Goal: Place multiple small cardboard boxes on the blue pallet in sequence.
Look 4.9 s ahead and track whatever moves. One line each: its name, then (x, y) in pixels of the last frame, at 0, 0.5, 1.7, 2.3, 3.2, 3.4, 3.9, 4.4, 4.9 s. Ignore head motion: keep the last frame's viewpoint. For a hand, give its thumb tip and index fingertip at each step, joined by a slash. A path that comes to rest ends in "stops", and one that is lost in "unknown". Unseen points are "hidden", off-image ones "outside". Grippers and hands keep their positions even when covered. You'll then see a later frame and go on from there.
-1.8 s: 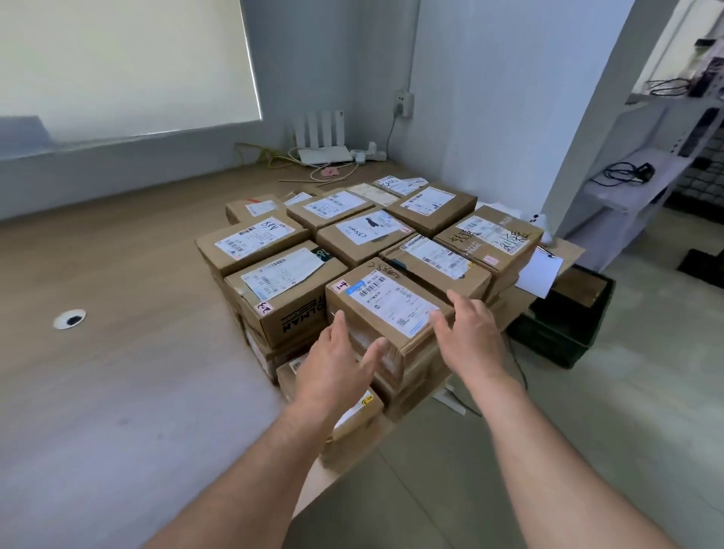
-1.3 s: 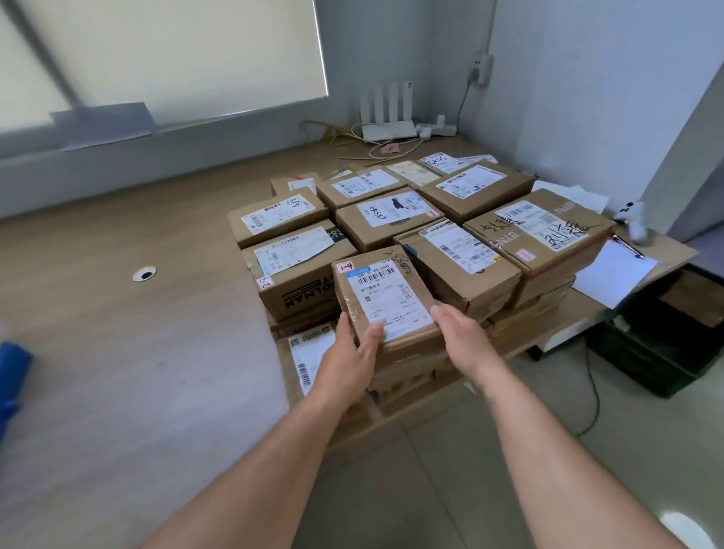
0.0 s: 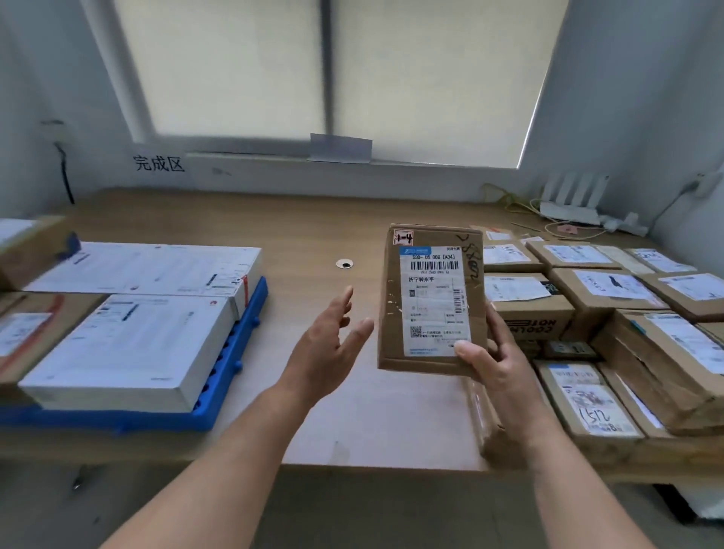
small cardboard box with blue-topped label and 1-4 sticker: (433, 299) (218, 297) (100, 246) (72, 242) (83, 254) (83, 254) (83, 254) (83, 254) hidden
left hand: (370, 320)/(351, 281) (148, 343)/(114, 294) outside outside/(12, 228) outside/(15, 240) outside/(11, 230) (46, 248)/(71, 236) (206, 310)/(219, 266) (373, 405)/(391, 338)
right hand: (457, 351)/(473, 291) (206, 339)/(249, 291) (83, 258)/(117, 238) (37, 238)/(85, 232) (52, 243)/(82, 248) (52, 232)/(95, 225) (91, 265)/(121, 244) (242, 323)/(267, 289) (394, 430)/(437, 401)

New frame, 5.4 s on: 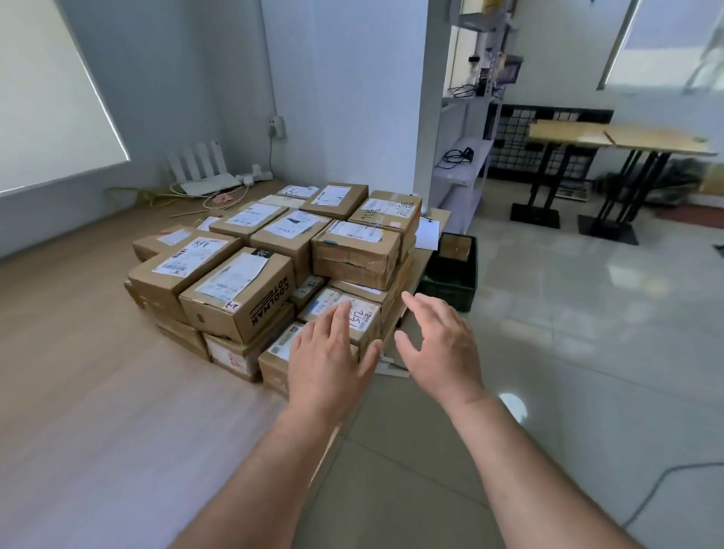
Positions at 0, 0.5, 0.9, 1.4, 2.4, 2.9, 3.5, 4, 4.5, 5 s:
small cardboard box with teal tape patch and yellow-cornered label: (356, 250) (356, 250) (356, 250) (354, 248) (357, 244) (307, 251) (68, 418) outside outside outside
left hand: (378, 334)/(345, 289) (373, 254)/(341, 232) (359, 249)/(321, 238) (381, 244)/(353, 247) (399, 256)/(371, 245) (362, 266)/(322, 252) outside unknown
right hand: (400, 336)/(406, 300) (396, 260)/(400, 236) (390, 239)/(389, 219) (390, 238)/(386, 227) (419, 234)/(396, 217) (380, 248)/(357, 207) (197, 422)/(151, 351) outside unknown

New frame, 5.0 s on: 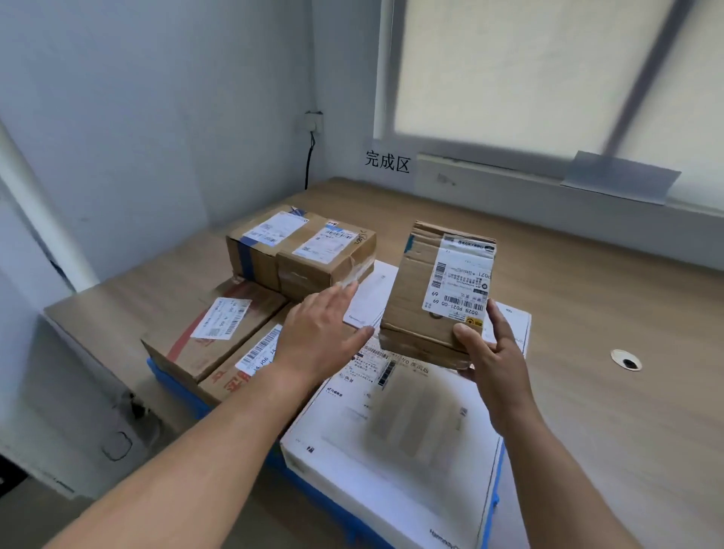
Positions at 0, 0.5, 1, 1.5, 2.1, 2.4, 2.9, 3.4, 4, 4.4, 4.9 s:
small cardboard box with teal tape patch and yellow-cornered label: (440, 294) (396, 273) (389, 285) stops
left hand: (371, 320)/(352, 272) (332, 261)/(336, 238) (335, 271)/(338, 253) (339, 277)/(338, 255) (398, 276)/(402, 251) (483, 394)/(473, 363) outside unknown
right hand: (455, 327)/(482, 295) (401, 284)/(429, 271) (396, 288)/(414, 293) (396, 285)/(421, 288) (452, 311)/(470, 286) (539, 418)/(569, 388) outside unknown

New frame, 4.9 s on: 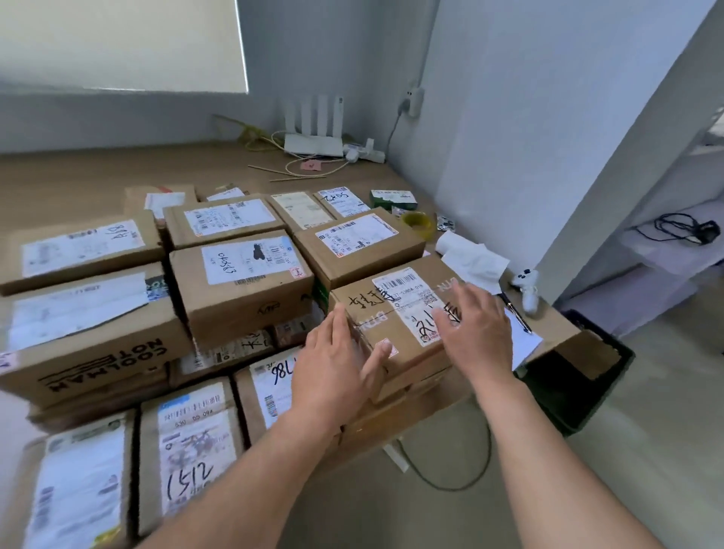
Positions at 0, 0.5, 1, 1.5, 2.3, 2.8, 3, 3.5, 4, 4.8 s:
cardboard box with BTN tape, red stripe and black handwriting: (407, 317) (409, 319) (429, 323) (400, 303) outside outside outside outside outside hidden
left hand: (387, 337)/(336, 295) (399, 344)/(361, 324) (401, 363)/(365, 322) (335, 347)/(311, 296) outside unknown
right hand: (437, 304)/(454, 275) (462, 305)/(457, 288) (493, 333)/(471, 299) (469, 334)/(450, 278) (6, 428)/(21, 338) outside outside outside outside outside

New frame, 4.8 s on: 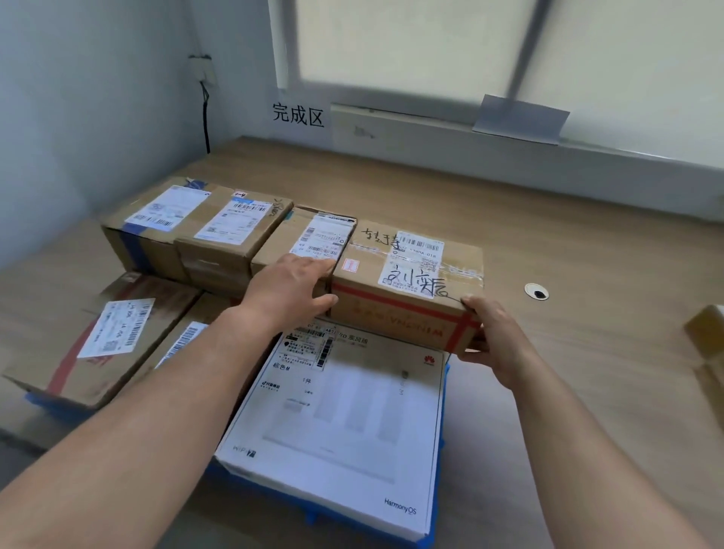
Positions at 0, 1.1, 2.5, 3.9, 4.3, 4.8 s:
cardboard box with BTN tape, red stripe and black handwriting: (408, 280) (402, 280) (395, 273) stops
left hand: (338, 289)/(333, 248) (346, 281)/(333, 256) (597, 446)/(567, 420) outside outside outside
right hand: (462, 297)/(458, 300) (458, 287)/(448, 298) (694, 460)/(693, 425) outside outside outside

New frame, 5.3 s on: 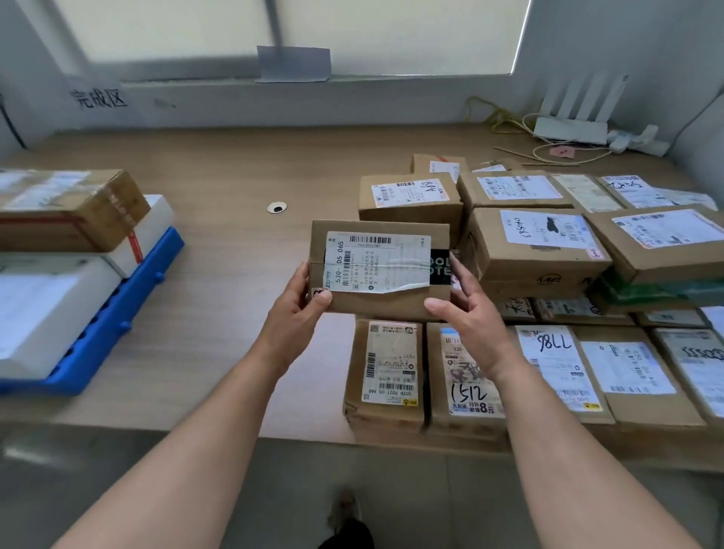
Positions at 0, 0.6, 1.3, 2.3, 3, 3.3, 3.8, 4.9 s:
cardboard box printed COOLMAN NOTE: (380, 269) (290, 281) (1, 303) outside outside outside outside outside
left hand: (325, 294)/(327, 258) (174, 311)/(154, 283) outside outside outside outside outside outside
right hand: (423, 298)/(445, 249) (337, 303)/(346, 251) (15, 330)/(26, 274) outside outside outside outside outside

